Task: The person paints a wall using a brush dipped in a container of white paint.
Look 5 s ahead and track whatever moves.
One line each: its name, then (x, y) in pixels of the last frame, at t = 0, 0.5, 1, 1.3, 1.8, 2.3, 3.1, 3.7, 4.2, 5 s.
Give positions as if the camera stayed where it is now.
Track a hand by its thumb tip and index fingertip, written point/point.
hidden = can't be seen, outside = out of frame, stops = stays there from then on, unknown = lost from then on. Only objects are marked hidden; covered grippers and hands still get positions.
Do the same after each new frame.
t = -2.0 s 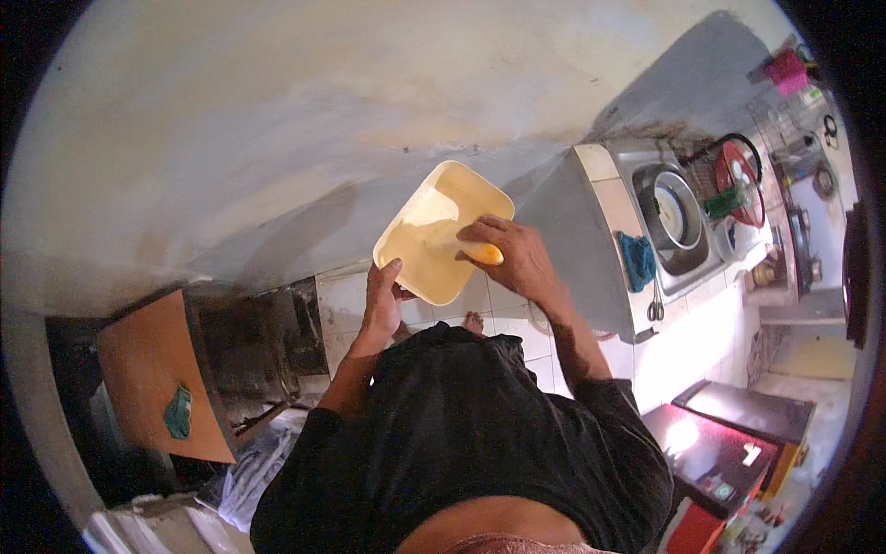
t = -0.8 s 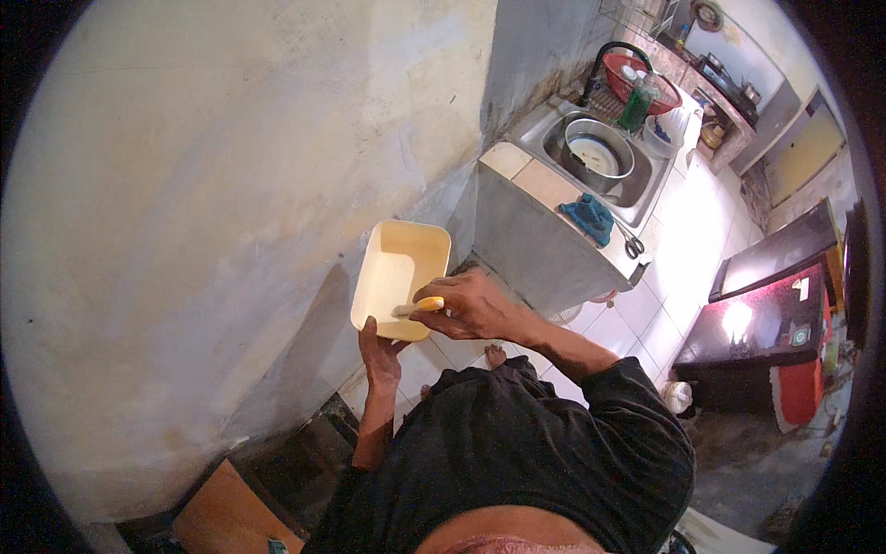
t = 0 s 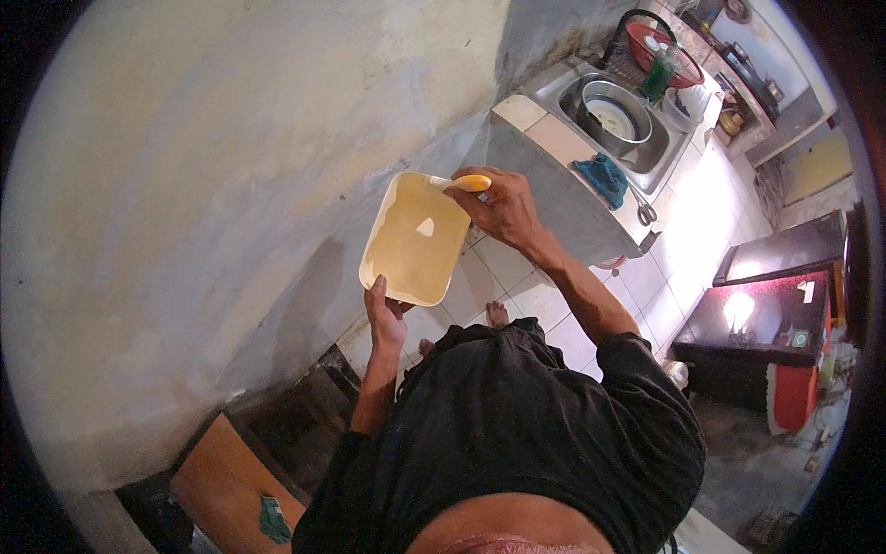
cream rectangular paint container: (415, 238) (400, 235) (388, 237) (381, 238) (377, 246) (369, 262) (369, 264) (363, 273) (362, 270) (349, 270)
paintbrush with yellow handle: (454, 184) (424, 247) (485, 206) (527, 162) (503, 143) (532, 38) (516, 58) (500, 136) (532, 3) (507, 74)
left hand: (376, 278)/(388, 261) (366, 271)/(377, 257) (348, 273)/(362, 260) (345, 276)/(356, 260) (359, 292)/(352, 272) (354, 310)/(349, 291) (353, 316)/(350, 294) (347, 328)/(342, 304) (344, 325)/(340, 301) (333, 321)/(327, 296)
right hand: (454, 195)/(457, 182) (429, 260)/(428, 246) (504, 197)/(497, 210) (540, 159)/(533, 164) (508, 143)/(504, 148) (550, 46)/(539, 45) (527, 56)/(520, 60) (506, 133)/(501, 142) (549, 7)/(538, 5) (512, 69)/(506, 75)

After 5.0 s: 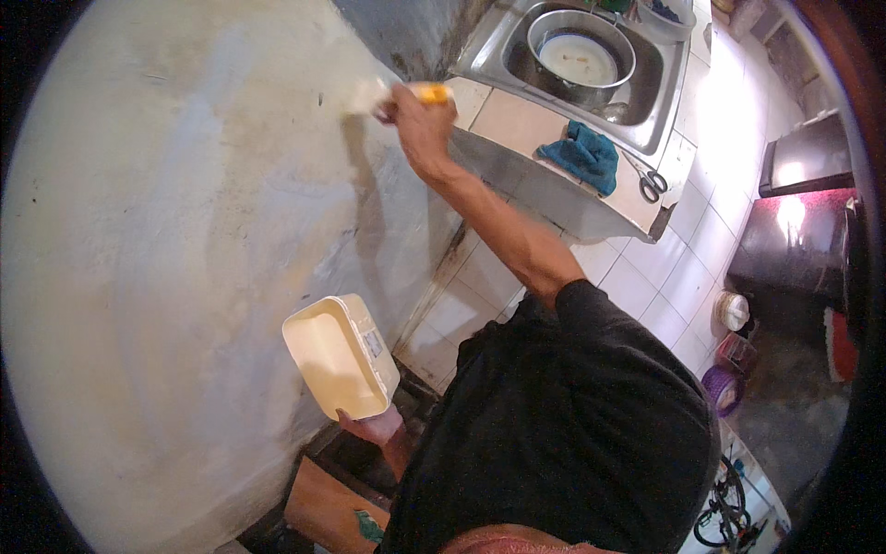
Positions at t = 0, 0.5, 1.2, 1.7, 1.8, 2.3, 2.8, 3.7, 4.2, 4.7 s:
cream rectangular paint container: (341, 357) (337, 358) (343, 357) (343, 362) (342, 363) (339, 363) (339, 359) (346, 353) (353, 348) (383, 305)
paintbrush with yellow handle: (395, 96) (407, 133) (394, 136) (372, 115) (409, 150) (382, 144) (363, 114) (345, 113) (420, 176) (354, 289)
left hand: (337, 412)/(333, 382) (335, 411)/(332, 384) (338, 411)/(337, 382) (342, 413)/(339, 387) (342, 415)/(339, 389) (347, 415)/(339, 394) (341, 412)/(337, 384) (348, 407)/(340, 381) (350, 399)/(348, 372) (376, 355)/(373, 332)
right hand: (396, 88)/(396, 96) (414, 131)/(413, 135) (410, 143)/(385, 138) (396, 131)/(369, 117) (429, 163)/(407, 151) (402, 154)/(376, 146) (394, 137)/(365, 120) (376, 132)/(345, 116) (429, 181)/(424, 171) (358, 300)/(352, 280)

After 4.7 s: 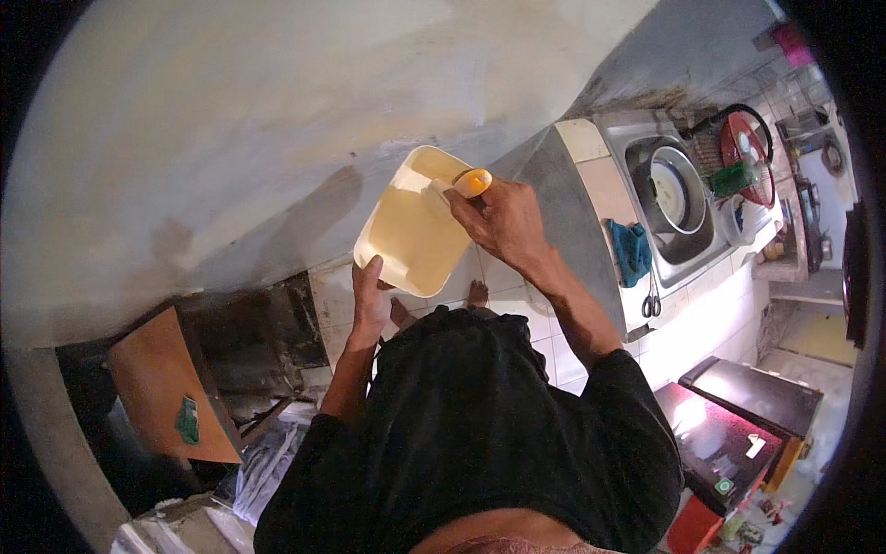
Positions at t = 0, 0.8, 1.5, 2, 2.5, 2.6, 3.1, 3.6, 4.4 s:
cream rectangular paint container: (418, 222) (410, 222) (419, 212) (412, 206) (402, 200) (394, 200) (355, 206) (339, 210) (317, 205)
paintbrush with yellow handle: (457, 188) (437, 225) (427, 242) (479, 210) (495, 211) (537, 192) (549, 89) (575, 66) (514, 132)
left hand: (377, 259)/(380, 237) (364, 249)/(372, 231) (364, 236)/(383, 226) (359, 230)/(376, 215) (350, 228)/(367, 213) (344, 229)/(360, 213) (306, 243)/(324, 218) (292, 251)/(308, 225) (269, 252)/(287, 216)
right hand: (453, 199)/(459, 180) (438, 240)/(440, 219) (430, 258)/(433, 240) (469, 215)/(479, 208) (512, 207)/(506, 215) (553, 193)/(541, 199) (563, 102)/(560, 99) (579, 67)/(573, 70) (526, 131)/(519, 138)

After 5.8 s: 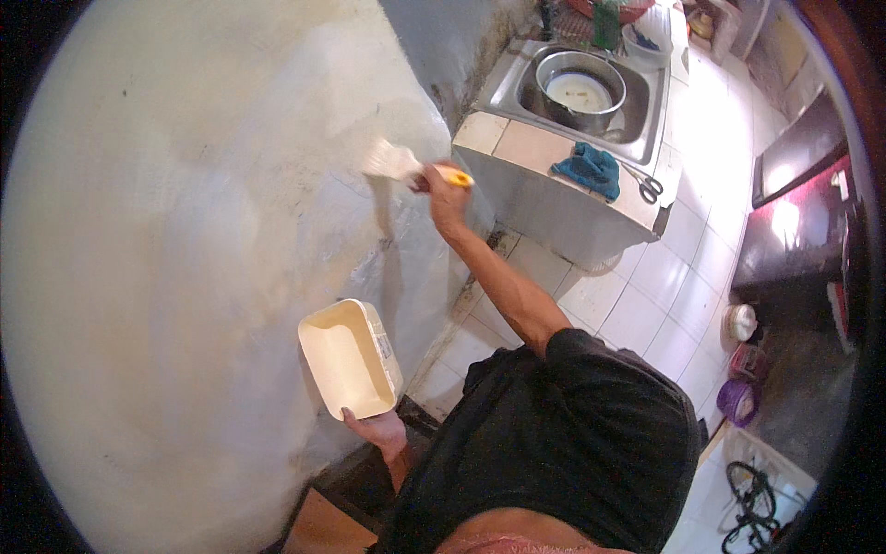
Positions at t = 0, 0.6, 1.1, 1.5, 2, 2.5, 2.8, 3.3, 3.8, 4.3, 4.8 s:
cream rectangular paint container: (350, 360) (379, 345) (400, 330) (400, 331) (387, 316) (395, 314) (390, 317) (382, 316) (378, 324) (357, 356) (353, 374)
paintbrush with yellow handle: (419, 169) (430, 206) (380, 326) (369, 303) (381, 361) (390, 273) (392, 284) (383, 292) (417, 240) (371, 178) (341, 161)
left hand: (343, 410)/(340, 383) (369, 395)/(372, 377) (388, 375)/(386, 357) (385, 379)/(388, 361) (371, 366)/(381, 347) (377, 363)/(383, 344) (374, 363)/(381, 343) (365, 363)/(374, 342) (362, 372)/(367, 350) (344, 403)/(348, 378) (340, 420)/(342, 395)
right hand: (427, 168)/(427, 169) (441, 202)/(441, 200) (380, 330)/(380, 316) (380, 312)/(370, 299) (393, 367)/(392, 353) (394, 285)/(395, 273) (400, 298)/(392, 284) (399, 308)/(389, 292) (427, 230)/(426, 234) (386, 176)/(385, 173) (344, 155)/(342, 161)

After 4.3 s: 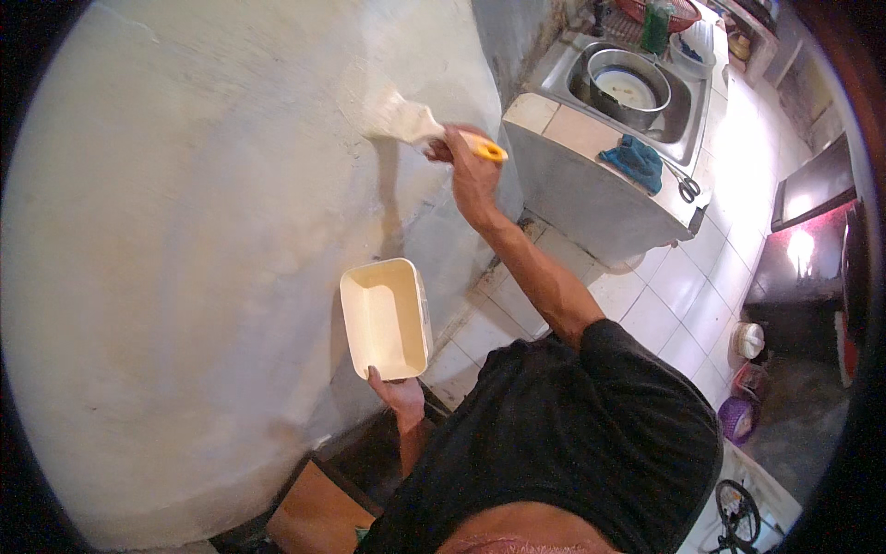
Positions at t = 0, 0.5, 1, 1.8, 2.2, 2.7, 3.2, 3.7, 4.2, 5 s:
cream rectangular paint container: (386, 320) (379, 338) (368, 347) (353, 370) (351, 359) (351, 366) (358, 358) (353, 368) (361, 370) (398, 352)
paintbrush with yellow handle: (436, 132) (418, 104) (473, 202) (470, 198) (469, 146) (483, 220) (391, 64) (479, 218) (386, 89) (494, 210)
left hand: (368, 368)/(373, 343) (361, 386)/(364, 361) (347, 394)/(351, 365) (344, 425)/(349, 395) (340, 418)/(342, 390) (339, 417)/(343, 389) (374, 405)/(351, 383) (359, 421)/(344, 402) (363, 421)/(353, 396) (382, 400)/(387, 380)
right hand: (453, 131)/(449, 129) (423, 98)/(417, 105) (479, 194)/(475, 199) (475, 197)/(471, 199) (471, 148)/(465, 152) (488, 214)/(487, 222) (402, 70)/(395, 76) (478, 208)/(480, 214) (408, 87)/(400, 91) (507, 202)/(503, 206)

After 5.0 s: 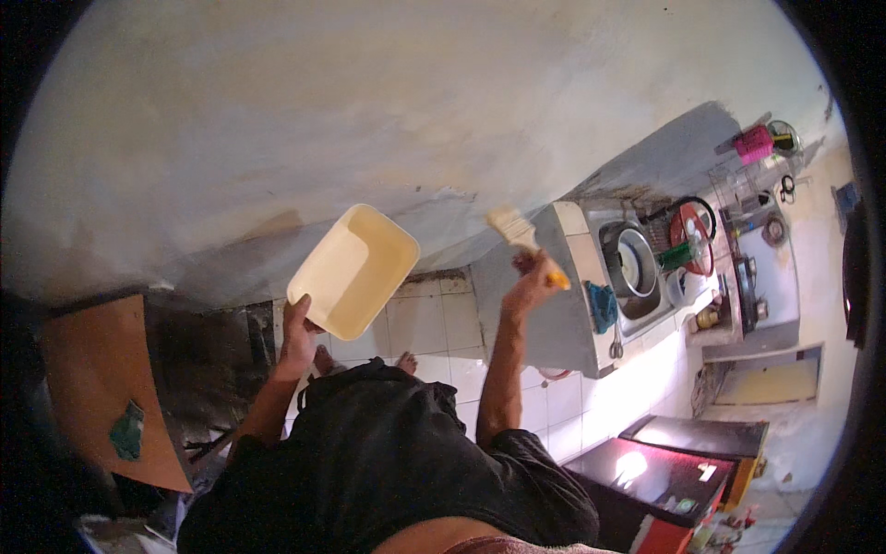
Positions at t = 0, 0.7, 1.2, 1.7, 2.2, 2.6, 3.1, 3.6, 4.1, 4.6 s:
cream rectangular paint container: (353, 271) (366, 284) (368, 274) (378, 256) (371, 250) (381, 247) (380, 241) (350, 244) (328, 248) (303, 242)
paintbrush with yellow handle: (529, 248) (404, 269) (424, 280) (409, 285) (480, 249) (478, 247) (445, 269) (582, 135) (521, 206) (539, 160)
left hand: (302, 299)/(314, 286) (320, 295)/(330, 276) (320, 289)/(331, 273) (325, 268)/(341, 261) (320, 259)/(340, 253) (331, 256)/(347, 248) (330, 252)/(346, 245) (301, 260)/(319, 247) (276, 268)/(292, 251) (255, 270)/(269, 245)
right hand: (543, 252)/(535, 251) (394, 266)/(402, 262) (415, 289)/(424, 275) (412, 286)/(417, 283) (479, 255)/(482, 249) (474, 254)/(477, 248) (465, 265)/(456, 269) (593, 157)/(584, 149) (526, 202)/(518, 202) (546, 168)/(537, 164)

